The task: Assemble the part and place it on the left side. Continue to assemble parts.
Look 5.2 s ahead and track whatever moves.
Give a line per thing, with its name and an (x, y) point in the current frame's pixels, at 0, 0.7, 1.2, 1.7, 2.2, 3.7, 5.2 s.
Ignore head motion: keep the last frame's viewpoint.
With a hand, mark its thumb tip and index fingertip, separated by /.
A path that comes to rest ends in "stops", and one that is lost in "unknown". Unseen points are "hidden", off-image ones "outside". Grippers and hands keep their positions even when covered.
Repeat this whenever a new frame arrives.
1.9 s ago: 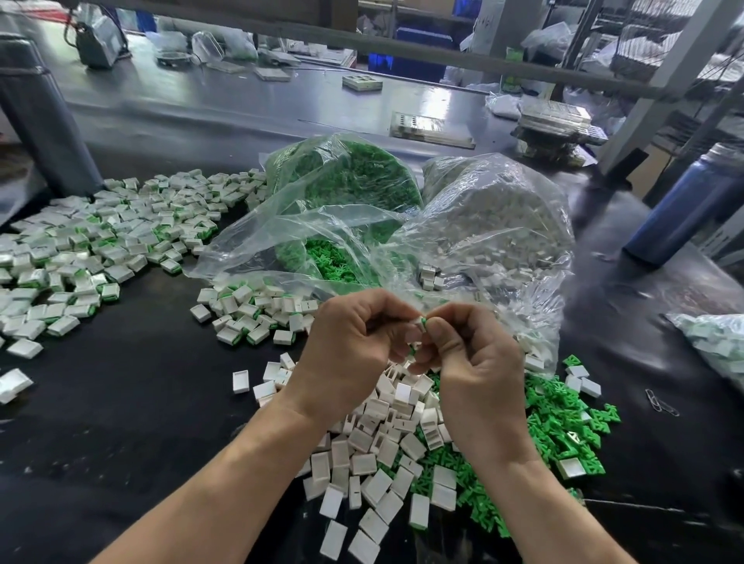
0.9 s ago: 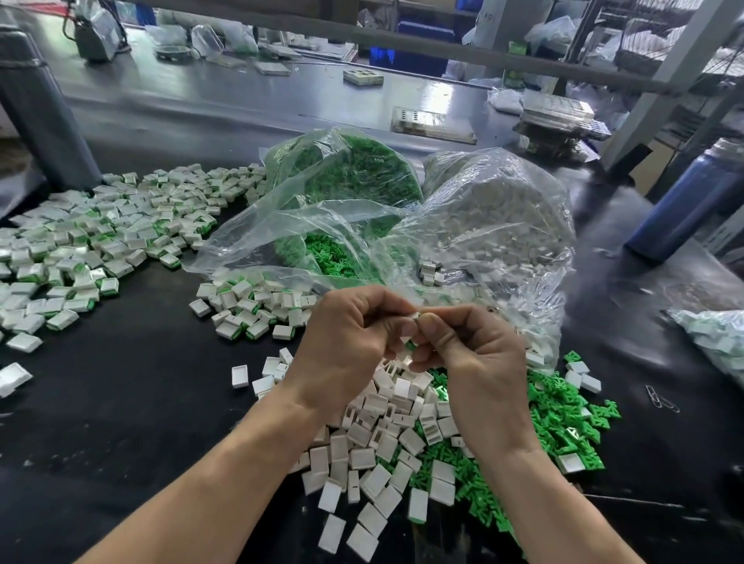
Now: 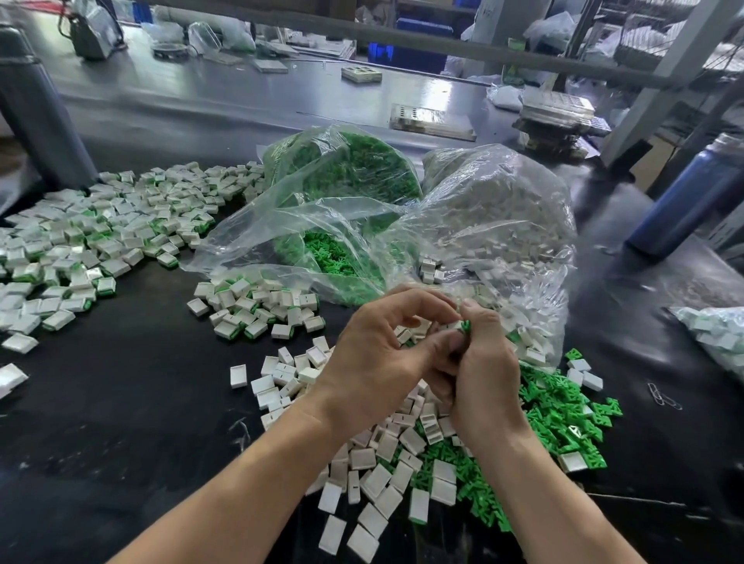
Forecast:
white plastic housing: (457, 326) (454, 323) (453, 322) (418, 308) (418, 321) hidden hidden
green plastic clip: (465, 327) (461, 322) (460, 323) (425, 307) hidden hidden hidden
left hand: (456, 338)/(456, 326) (453, 335)/(458, 326) (453, 333)/(453, 323) (420, 319)/(420, 308) (415, 331)/(419, 319) (319, 282)/(309, 292) (379, 359)/(373, 346)
right hand: (462, 298)/(432, 328) (465, 303)/(413, 312) (466, 295)/(414, 304) (429, 316)/(425, 301) (423, 328)/(423, 321) (446, 376)/(458, 371) (438, 367)/(447, 375)

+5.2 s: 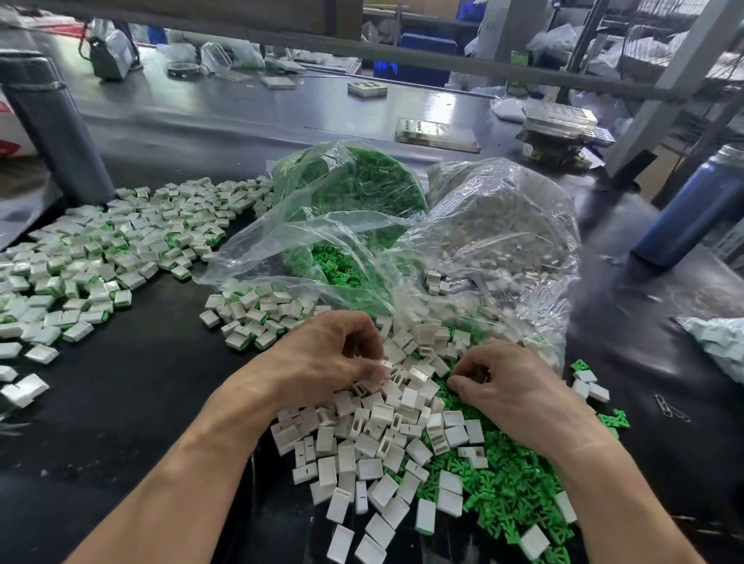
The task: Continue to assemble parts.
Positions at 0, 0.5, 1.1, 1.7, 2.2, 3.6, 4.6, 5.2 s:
white plastic housing: (385, 365) (402, 325) (407, 329) (413, 332) (414, 331) (419, 324) (449, 339) (448, 339)
green plastic clip: hidden (438, 329) (424, 327) (425, 325) (424, 332) (429, 326) (458, 340) (456, 338)
left hand: (385, 370)/(379, 357) (402, 336)/(397, 317) (411, 340)/(414, 327) (417, 344)/(418, 335) (415, 344)/(416, 331) (416, 334)/(420, 326) (450, 349)/(448, 339) (448, 352)/(448, 340)
right hand: (444, 378)/(453, 386) (441, 338)/(438, 329) (432, 335)/(425, 322) (429, 337)/(430, 318) (426, 343)/(427, 328) (440, 328)/(430, 320) (455, 306)/(411, 336) (458, 307)/(407, 311)

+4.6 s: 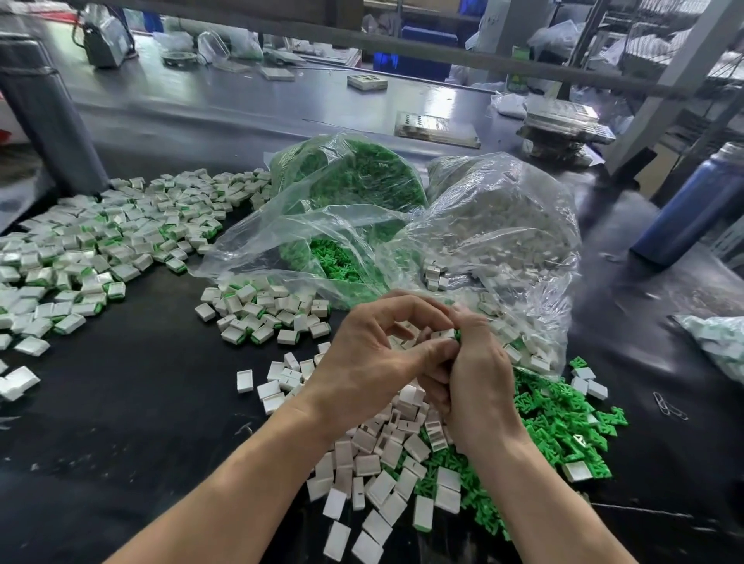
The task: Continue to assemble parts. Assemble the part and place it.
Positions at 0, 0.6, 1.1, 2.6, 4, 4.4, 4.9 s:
left hand: (449, 345)/(448, 335) (448, 348)/(448, 336) (447, 344)/(450, 333) (362, 312)/(367, 308) (377, 328)/(370, 328) (410, 354)/(399, 351) (401, 357)/(390, 354)
right hand: (456, 302)/(411, 331) (459, 302)/(407, 306) (459, 307)/(403, 307) (439, 322)/(437, 322) (462, 371)/(473, 375) (464, 348)/(476, 357) (453, 336)/(448, 323)

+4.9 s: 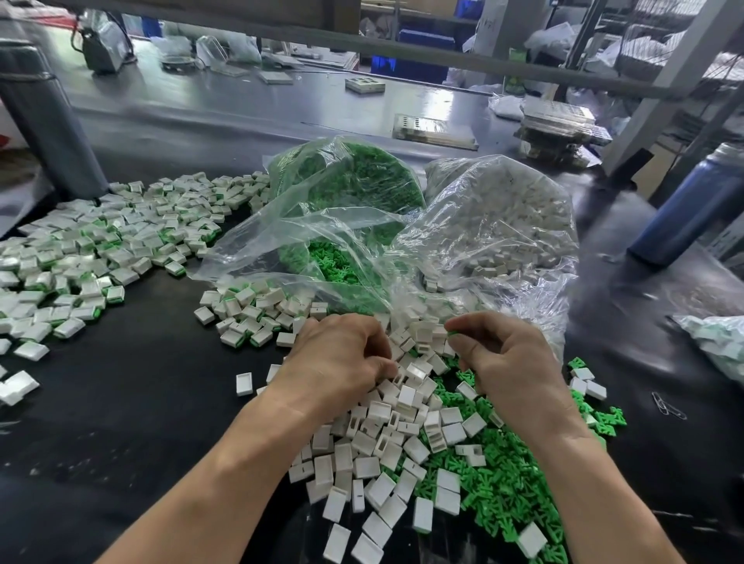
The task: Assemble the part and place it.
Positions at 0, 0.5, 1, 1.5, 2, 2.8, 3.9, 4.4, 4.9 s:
white plastic housing: hidden hidden hidden (392, 372) (393, 326) (418, 324) stops
green plastic clip: hidden hidden (442, 330) (438, 330) (442, 323) (431, 316) (423, 327) (422, 320) (423, 330)
left hand: (400, 359)/(389, 356) (401, 359)/(394, 347) (380, 363)/(400, 356) (389, 370)/(392, 366) (388, 332)/(397, 318) (415, 333)/(422, 313) (410, 336)/(419, 320) (405, 329)/(416, 313) (408, 332)/(413, 326)
right hand: (451, 338)/(446, 325) (449, 334)/(446, 319) (440, 339)/(437, 322) (436, 341)/(437, 326) (444, 332)/(441, 323) (441, 327)/(434, 315) (420, 339)/(421, 338) (425, 331)/(423, 325) (422, 339)/(420, 334)

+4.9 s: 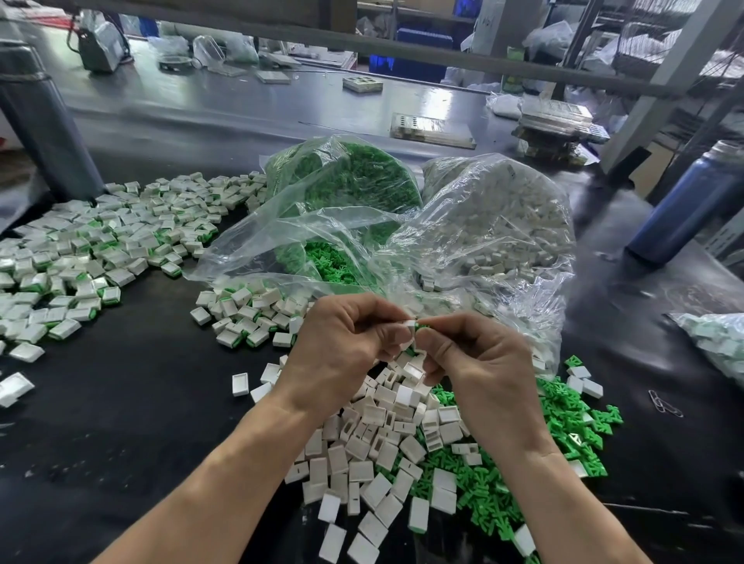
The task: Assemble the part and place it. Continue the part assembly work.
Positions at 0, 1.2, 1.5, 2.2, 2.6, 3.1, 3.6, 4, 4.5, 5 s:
white plastic housing: (410, 326) (426, 320) (453, 332) (452, 334) (450, 334) (448, 334) (416, 306) (420, 316) hidden hidden
green plastic clip: (418, 329) (436, 320) (463, 333) (459, 333) (458, 333) (440, 318) (424, 305) (427, 314) hidden hidden
left hand: (404, 332)/(409, 326) (427, 328)/(426, 319) (451, 342)/(449, 330) (453, 348)/(453, 337) (452, 346)/(452, 338) (452, 345)/(451, 337) (418, 319)/(419, 311) (423, 329)/(423, 318) (322, 308)/(326, 308) (316, 292)/(307, 299)
right hand: (418, 338)/(415, 333) (459, 295)/(415, 338) (463, 301)/(424, 347) (458, 305)/(415, 334) (463, 307)/(408, 323) (460, 305)/(405, 315) (452, 303)/(428, 308) (431, 317)/(426, 322) (441, 318)/(438, 336) (441, 319)/(436, 340)

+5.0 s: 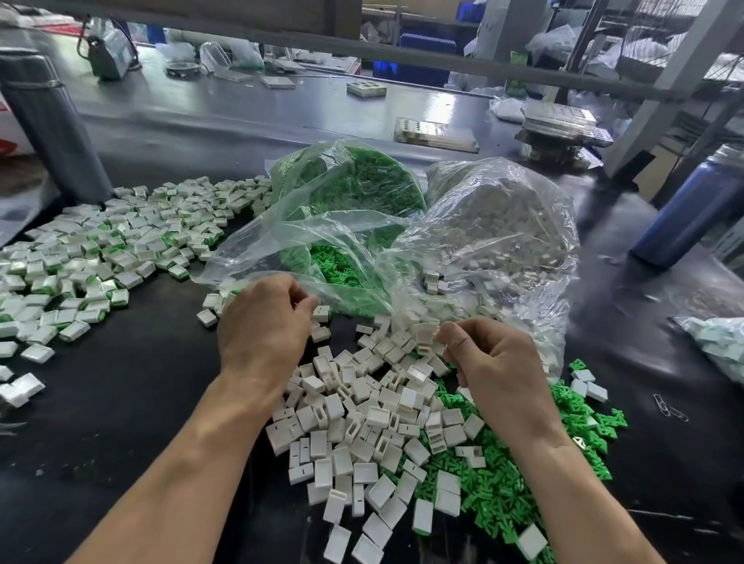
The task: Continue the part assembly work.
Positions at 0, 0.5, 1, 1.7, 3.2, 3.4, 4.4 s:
white plastic housing: hidden hidden (367, 321) (376, 307) (416, 318) (417, 320) (419, 330)
green plastic clip: hidden hidden hidden hidden (438, 319) (429, 320) (426, 328)
left hand: (321, 295)/(312, 301) (354, 326)/(373, 313) (369, 318)/(369, 310) (374, 309)/(382, 296) (414, 326)/(416, 314) (414, 326)/(415, 312) (413, 338)/(418, 323)
right hand: (445, 322)/(440, 342) (444, 344)/(447, 359) (444, 363)/(454, 363) (446, 356)/(448, 353) (438, 329)/(437, 317) (435, 332)/(426, 310) (429, 337)/(427, 319)

